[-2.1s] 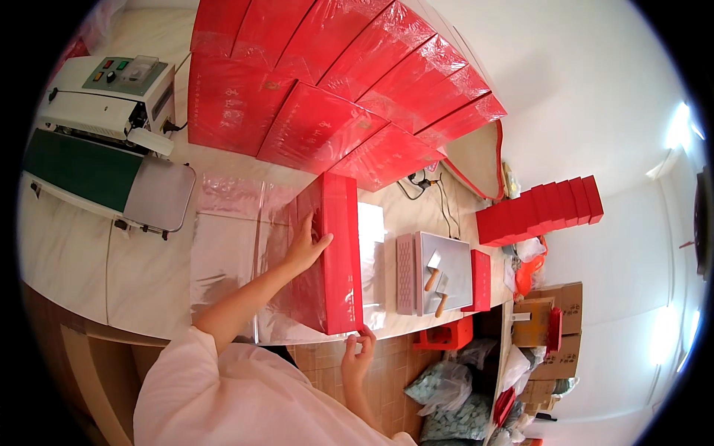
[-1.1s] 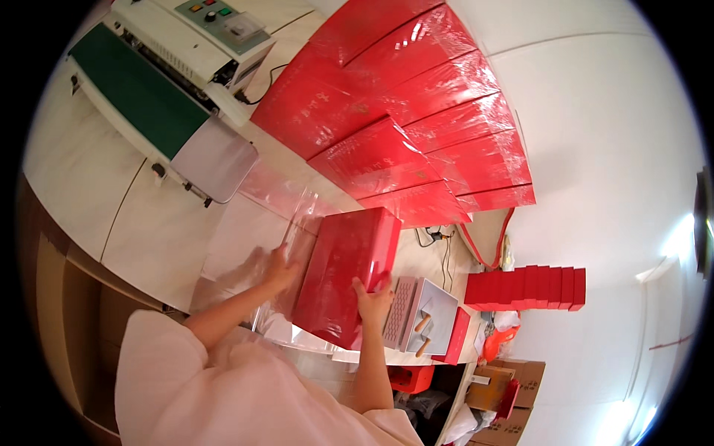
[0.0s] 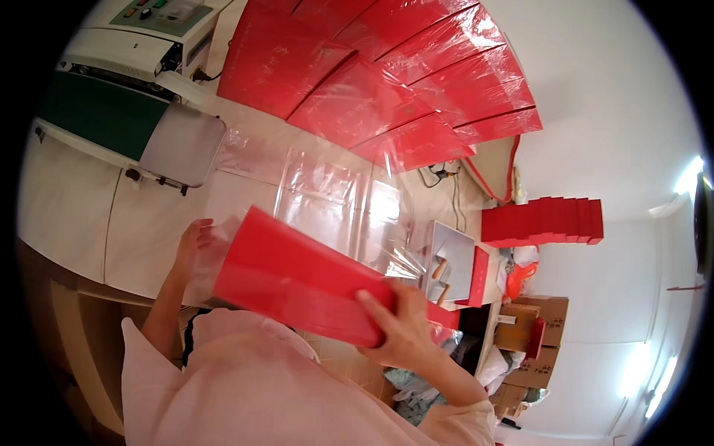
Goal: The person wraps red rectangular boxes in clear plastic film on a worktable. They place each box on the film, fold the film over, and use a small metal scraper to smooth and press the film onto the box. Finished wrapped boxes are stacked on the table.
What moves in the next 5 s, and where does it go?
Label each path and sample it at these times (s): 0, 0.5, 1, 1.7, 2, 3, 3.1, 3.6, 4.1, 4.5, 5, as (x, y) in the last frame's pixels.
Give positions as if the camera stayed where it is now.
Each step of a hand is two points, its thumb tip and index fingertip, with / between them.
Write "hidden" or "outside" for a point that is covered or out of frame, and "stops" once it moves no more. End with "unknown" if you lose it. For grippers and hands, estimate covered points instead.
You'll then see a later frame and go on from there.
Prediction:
red rectangular box: (303, 279) (280, 306) (288, 307) (294, 300) (302, 279) (306, 239) (308, 240) (304, 240) (304, 240) (304, 237) (313, 242)
clear plastic film sheet: (303, 273) (279, 290) (281, 284) (293, 273) (312, 258) (308, 244) (309, 245) (313, 245) (313, 246) (319, 245) (322, 249)
left hand: (196, 222)/(211, 223) (176, 232)/(181, 227) (254, 231)/(263, 211) (287, 237)/(287, 234) (306, 228)/(309, 226) (295, 236)/(305, 224) (295, 234)/(304, 225) (294, 231)/(301, 222) (289, 229)/(299, 222) (288, 228)/(299, 219) (285, 234)/(298, 224)
right hand: (360, 339)/(360, 290) (298, 341)/(283, 306) (296, 341)/(280, 304) (292, 332)/(279, 298) (296, 307)/(291, 269) (322, 267)/(325, 250) (341, 248)/(340, 232) (385, 230)/(388, 228) (401, 260)/(411, 251) (394, 251)/(399, 252) (373, 261)/(384, 238)

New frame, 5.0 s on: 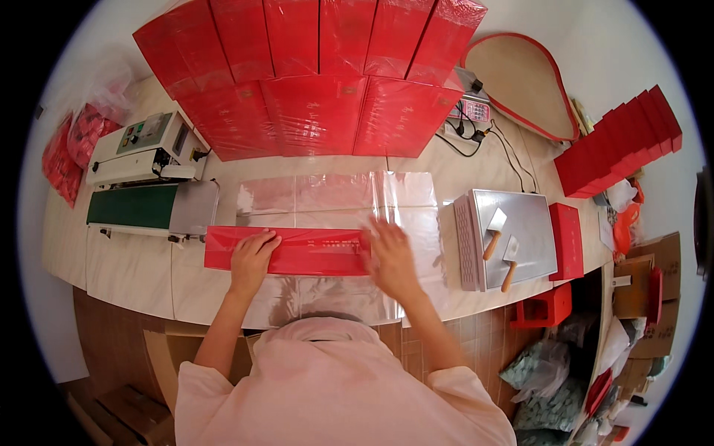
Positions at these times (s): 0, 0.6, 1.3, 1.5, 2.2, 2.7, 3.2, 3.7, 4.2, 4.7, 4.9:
red rectangular box: (290, 251) (287, 249) (304, 263) (305, 262) (301, 264) (297, 263) (308, 264) (305, 271) stops
clear plastic film sheet: (301, 255) (285, 254) (300, 268) (304, 268) (300, 271) (297, 271) (309, 270) (305, 279) (314, 280) stops
left hand: (271, 250)/(277, 239) (201, 237)/(208, 239) (221, 257)/(230, 263) (219, 258)/(216, 254) (288, 295)/(282, 287) (290, 295)/(285, 287) (286, 287)/(284, 272) (293, 297)/(286, 286) (287, 293)/(290, 273) (283, 293)/(275, 286) (284, 294)/(275, 287)
right hand: (366, 255)/(365, 227) (326, 277)/(319, 234) (352, 294)/(339, 256) (351, 293)/(339, 259) (320, 279)/(315, 248) (309, 275)/(301, 244) (328, 290)/(314, 248) (332, 297)/(307, 261) (416, 269)/(414, 268) (396, 262)/(388, 267) (398, 267)/(389, 269)

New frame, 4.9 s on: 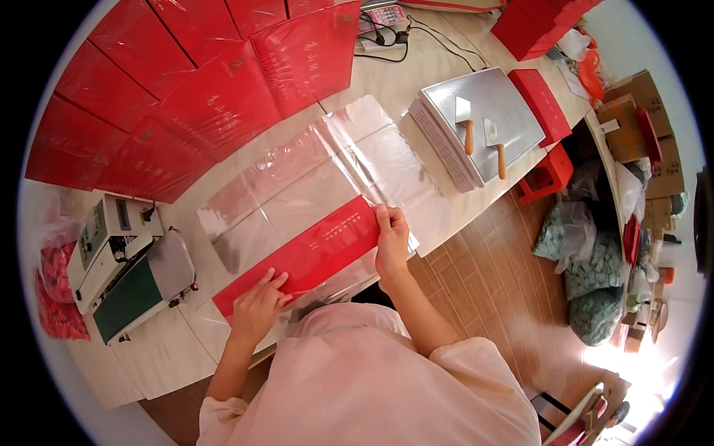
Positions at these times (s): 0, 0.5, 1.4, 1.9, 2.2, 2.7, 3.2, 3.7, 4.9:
red rectangular box: (301, 261) (292, 267) (304, 264) (303, 265) (285, 275) (274, 275) (281, 273) (296, 269) (300, 269)
clear plastic film sheet: (306, 266) (295, 271) (305, 270) (303, 270) (286, 279) (276, 281) (283, 278) (300, 274) (304, 276)
left hand: (289, 296)/(277, 295) (293, 294)/(284, 279) (306, 289)/(295, 275) (306, 290)/(298, 275) (301, 290)/(296, 280) (308, 285)/(303, 283) (308, 291)/(300, 293) (300, 293)/(285, 280) (296, 298)/(283, 283)
right hand: (383, 205)/(375, 212) (350, 227)/(348, 201) (395, 196)/(391, 203) (395, 198)/(395, 207) (392, 190)/(400, 177) (344, 266)/(294, 255) (328, 268)/(294, 255) (326, 286)/(291, 267) (310, 311)/(304, 283)

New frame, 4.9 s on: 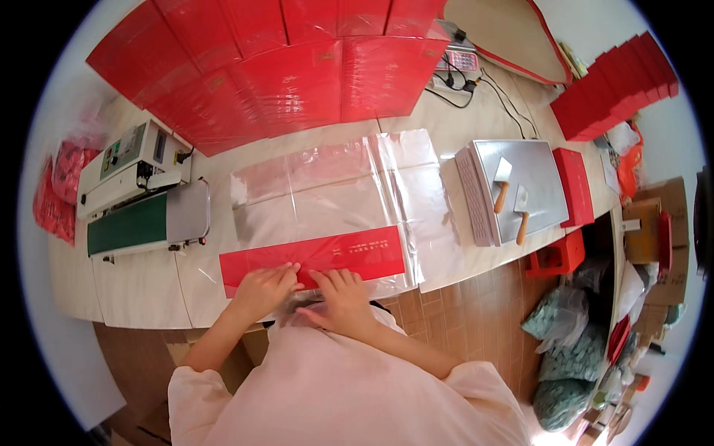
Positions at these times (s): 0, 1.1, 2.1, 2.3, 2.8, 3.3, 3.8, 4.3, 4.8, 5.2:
clear plastic film sheet: (315, 269) (318, 264) (302, 267) (301, 267) (305, 265) stops
left hand: (299, 287)/(293, 269) (300, 276)/(290, 270) (234, 286)/(226, 283) (240, 285)/(232, 280) (246, 285)/(237, 277) (243, 281)/(236, 280) (243, 280)/(238, 280) (246, 282)/(240, 280) (250, 273)/(242, 275) (250, 272)/(242, 273)
right hand: (308, 303)/(314, 275) (414, 247)/(423, 239) (333, 258)/(334, 252) (334, 258)/(334, 253) (372, 263)/(375, 259) (373, 251)/(376, 248) (350, 266)/(351, 257) (348, 257)/(351, 255) stops

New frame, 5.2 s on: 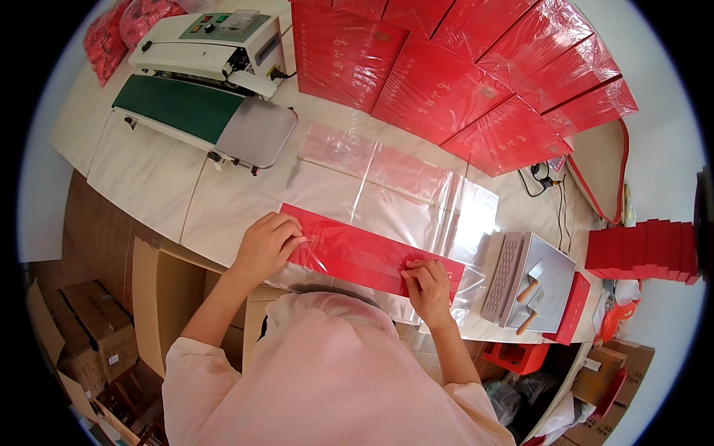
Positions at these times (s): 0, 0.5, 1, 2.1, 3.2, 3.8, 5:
left hand: (303, 239)/(295, 235) (301, 239)/(295, 236) (301, 238)/(294, 236) (300, 239)/(292, 237) (303, 236)/(294, 235) (302, 238)/(294, 237) (363, 256)/(366, 232)
right hand: (405, 273)/(410, 274) (405, 272)/(412, 273) (405, 272)/(413, 273) (408, 274)/(413, 274) (408, 274)/(412, 275) (408, 278)/(407, 273) (405, 277)/(390, 263)

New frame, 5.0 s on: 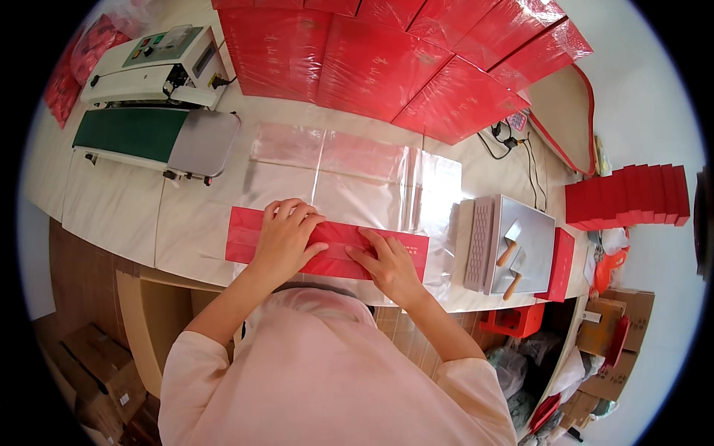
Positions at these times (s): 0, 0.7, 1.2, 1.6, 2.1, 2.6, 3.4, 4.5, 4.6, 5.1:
metal scraper with wooden handle: (517, 272) (517, 272) (526, 256) (366, 282) (370, 253) (372, 228) (387, 267) (379, 269) (347, 288) (338, 243)
left hand: (322, 245)/(320, 220) (316, 241)/(315, 218) (321, 242)/(317, 221) (324, 241)/(321, 219) (324, 241)/(321, 219) (322, 241)/(320, 219) (316, 239)/(313, 216) (291, 224)/(291, 211) (282, 220)/(282, 213) (275, 215)/(278, 213)
right hand: (370, 259)/(351, 247) (511, 247)/(519, 243) (523, 264)/(518, 265) (397, 291)/(397, 278) (403, 262)/(399, 250) (400, 240)/(401, 230) (383, 295)/(392, 302) (403, 293)/(405, 285) (381, 293)/(380, 282) (369, 250)/(366, 239)

